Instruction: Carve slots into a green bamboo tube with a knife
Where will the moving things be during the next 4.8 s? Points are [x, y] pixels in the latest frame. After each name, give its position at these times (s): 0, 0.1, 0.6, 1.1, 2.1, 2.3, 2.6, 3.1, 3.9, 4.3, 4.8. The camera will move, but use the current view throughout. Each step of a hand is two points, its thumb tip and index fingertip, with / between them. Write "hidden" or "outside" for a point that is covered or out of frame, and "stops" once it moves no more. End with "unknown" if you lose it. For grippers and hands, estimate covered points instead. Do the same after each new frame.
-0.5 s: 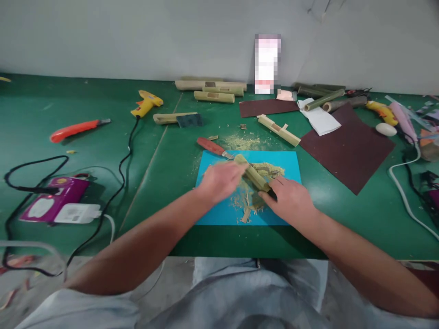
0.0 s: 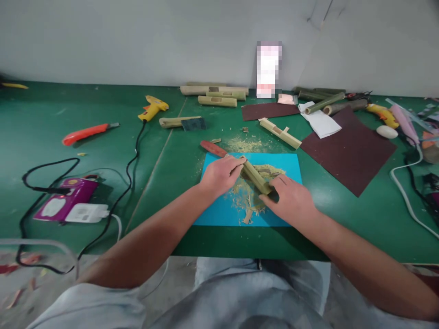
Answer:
small piece of sandpaper: [236, 166] [236, 165] [244, 173] [237, 164] hidden hidden hidden [238, 167] hidden hidden hidden
left hand: [241, 164]/[245, 159] [241, 164]/[245, 158] [253, 179]/[259, 175] [242, 162]/[246, 159] [253, 183]/[255, 182] [255, 187]/[256, 188] [255, 183]/[258, 180] [244, 169]/[248, 165] [251, 180]/[257, 175] [251, 178]/[257, 174] [245, 169]/[249, 164]

